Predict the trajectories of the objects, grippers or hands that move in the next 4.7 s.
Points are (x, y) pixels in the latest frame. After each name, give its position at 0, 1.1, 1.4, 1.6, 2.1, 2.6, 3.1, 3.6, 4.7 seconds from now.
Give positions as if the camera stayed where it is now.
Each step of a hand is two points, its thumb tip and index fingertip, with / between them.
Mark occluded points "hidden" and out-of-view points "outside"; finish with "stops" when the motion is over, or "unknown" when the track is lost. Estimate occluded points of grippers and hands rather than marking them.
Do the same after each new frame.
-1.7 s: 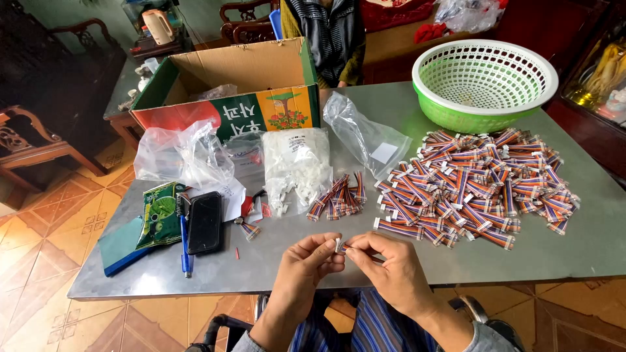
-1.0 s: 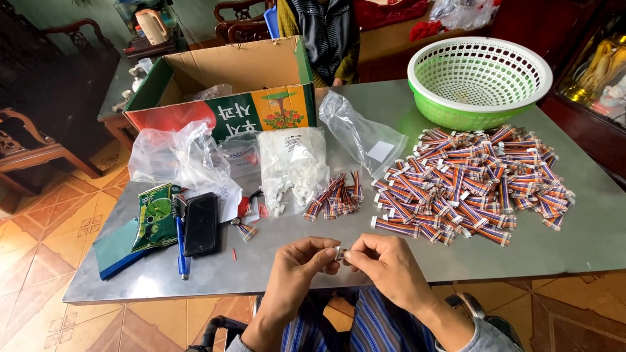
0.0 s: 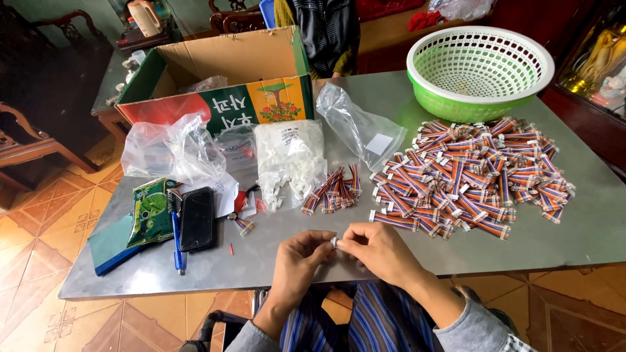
left hand: (331, 243)/(335, 237) (330, 241)/(335, 235) (330, 243)/(334, 237) (329, 240)/(333, 235) (329, 240)/(333, 236) (327, 233)/(331, 248) (326, 237)/(329, 252) (325, 235)/(326, 250) (332, 237)/(325, 258)
right hand: (338, 242)/(349, 256) (340, 243)/(343, 249) (340, 242)/(342, 252) (339, 248)/(347, 255) (338, 249)/(345, 257) (334, 242)/(337, 251) (330, 245)/(336, 257) (328, 248)/(333, 258) (338, 250)/(346, 262)

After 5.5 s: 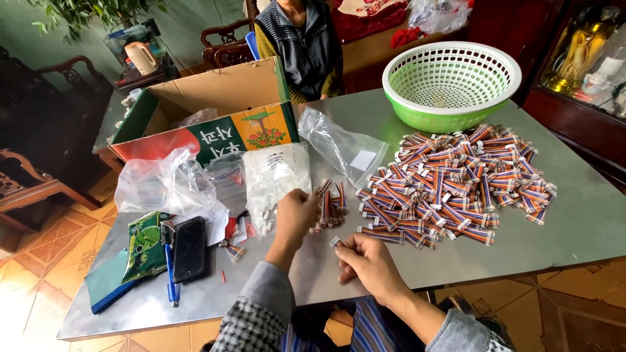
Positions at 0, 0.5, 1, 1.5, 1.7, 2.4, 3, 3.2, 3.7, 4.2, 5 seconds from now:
multicolored ribbon cable: (345, 248) (341, 254) (355, 225) (348, 230) stops
small white plastic connector: (335, 242) (330, 245) (346, 218) stops
multicolored ribbon cable: (322, 190) (314, 238) (318, 248) (328, 257) (322, 248) (327, 262) (327, 273) (324, 285) (330, 290) (319, 265) (325, 256)
left hand: (312, 202)/(314, 209) (305, 259)/(313, 256) (309, 267)/(310, 268) (319, 275)/(321, 275) (320, 271)/(324, 275) (328, 282)/(326, 290) (319, 273)/(321, 270) (320, 267)/(318, 272) (323, 269)/(322, 273) (314, 261)/(309, 274) (270, 229)/(269, 227)
right hand: (337, 248)/(343, 258) (334, 255)/(338, 263) (354, 224)/(358, 211) (322, 260)/(330, 270) (319, 269)/(319, 269) (321, 264)/(330, 272) (320, 269)/(323, 274) (314, 278)/(321, 287) (316, 280)/(334, 288) (316, 270)/(317, 279) (325, 261)/(329, 270)

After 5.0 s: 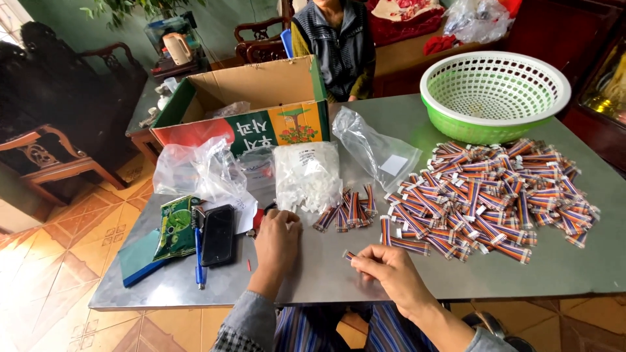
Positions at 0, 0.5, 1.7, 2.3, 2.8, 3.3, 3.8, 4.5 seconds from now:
multicolored ribbon cable: (353, 257) (358, 261) (363, 262) (363, 267) (360, 267) (365, 269) (352, 270) (350, 268)
small white plastic connector: hidden (342, 255) (349, 259) (351, 263) (350, 265) (350, 264) hidden hidden
left hand: (298, 225)/(296, 223) (338, 253)/(342, 251) (344, 258)/(348, 253) (350, 269)/(352, 258) (345, 269)/(351, 260) (347, 267)/(350, 260) (338, 261)/(345, 273) (337, 259)/(340, 274)
right hand: (353, 262)/(357, 271) (359, 263)/(354, 267) (361, 263)/(369, 278) (361, 268)/(369, 279) (358, 268)/(359, 277) (357, 272)/(361, 281) (346, 271)/(349, 280) (344, 274)/(351, 282)

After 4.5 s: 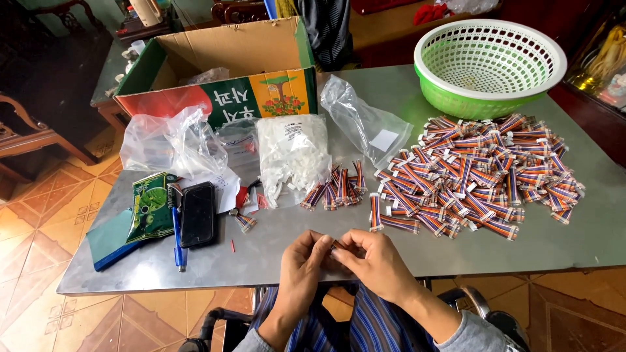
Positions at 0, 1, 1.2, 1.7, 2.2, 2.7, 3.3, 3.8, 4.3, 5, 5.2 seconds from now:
multicolored ribbon cable: (341, 246) (377, 217) (388, 212) (394, 208) (400, 210) (395, 220) stops
small white plastic connector: hidden (362, 211) (375, 206) (378, 201) (384, 212) (371, 227) stops
multicolored ribbon cable: hidden hidden hidden (345, 182) (337, 227) (342, 234) (346, 257) (345, 272) (337, 248) (342, 244) (342, 242)
left hand: (327, 237)/(330, 251) (348, 219)/(345, 213) (354, 194)/(338, 194) (340, 192)/(335, 198) (335, 242)/(322, 234) (339, 256)/(324, 238) (338, 263)/(333, 246) (339, 254)/(335, 255) (332, 243)/(327, 250) (291, 184)/(291, 189) (290, 186)/(287, 189)
right hand: (335, 252)/(341, 260) (366, 216)/(371, 230) (379, 211)/(385, 224) (383, 209)/(384, 221) (387, 200)/(393, 194) (335, 257)/(332, 254) (338, 252)/(343, 259) (333, 265)/(344, 274) (333, 253)/(331, 258) (341, 247)/(344, 256) (342, 245)/(345, 253)

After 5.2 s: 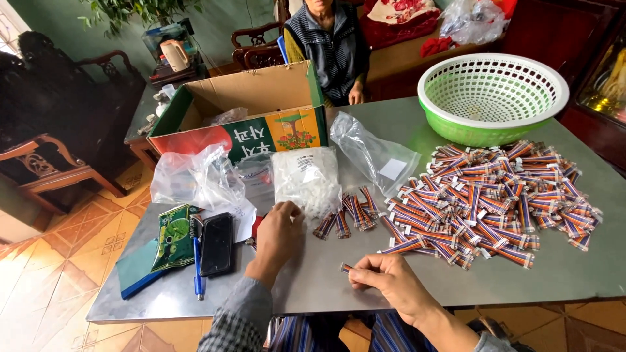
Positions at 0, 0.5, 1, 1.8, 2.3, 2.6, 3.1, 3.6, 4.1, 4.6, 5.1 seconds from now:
left hand: (301, 216)/(298, 218) (341, 271)/(341, 272) (333, 262)/(341, 250) (338, 263)/(344, 256) (341, 266)/(348, 264) (342, 271)/(347, 261) (341, 272)/(346, 264) (341, 269)/(347, 263) (342, 270)/(348, 262) (342, 270)/(346, 265) (335, 263)/(346, 268)

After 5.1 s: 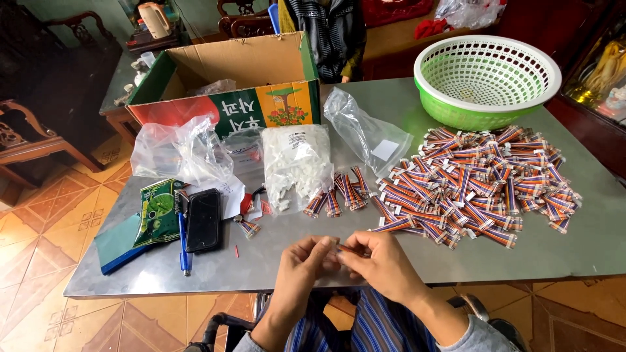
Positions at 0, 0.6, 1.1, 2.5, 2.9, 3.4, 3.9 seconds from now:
multicolored ribbon cable: (349, 249) (342, 249) (342, 249) (386, 224) stops
small white plastic connector: (336, 243) hidden hidden (374, 218) (373, 216) stops
multicolored ribbon cable: hidden hidden hidden (340, 184) (348, 229) (346, 245) (344, 272)
left hand: (329, 240)/(339, 245) (332, 244)/(337, 255) (331, 242)/(331, 257) (339, 198)/(347, 200) (347, 245)/(348, 251) (344, 271)/(344, 274) (337, 260)/(335, 258)
right hand: (339, 254)/(346, 265) (336, 249)/(338, 259) (336, 252)/(340, 264) (377, 225)/(379, 235) (361, 230)/(359, 225) (338, 258)/(342, 269) (333, 263)/(340, 274)

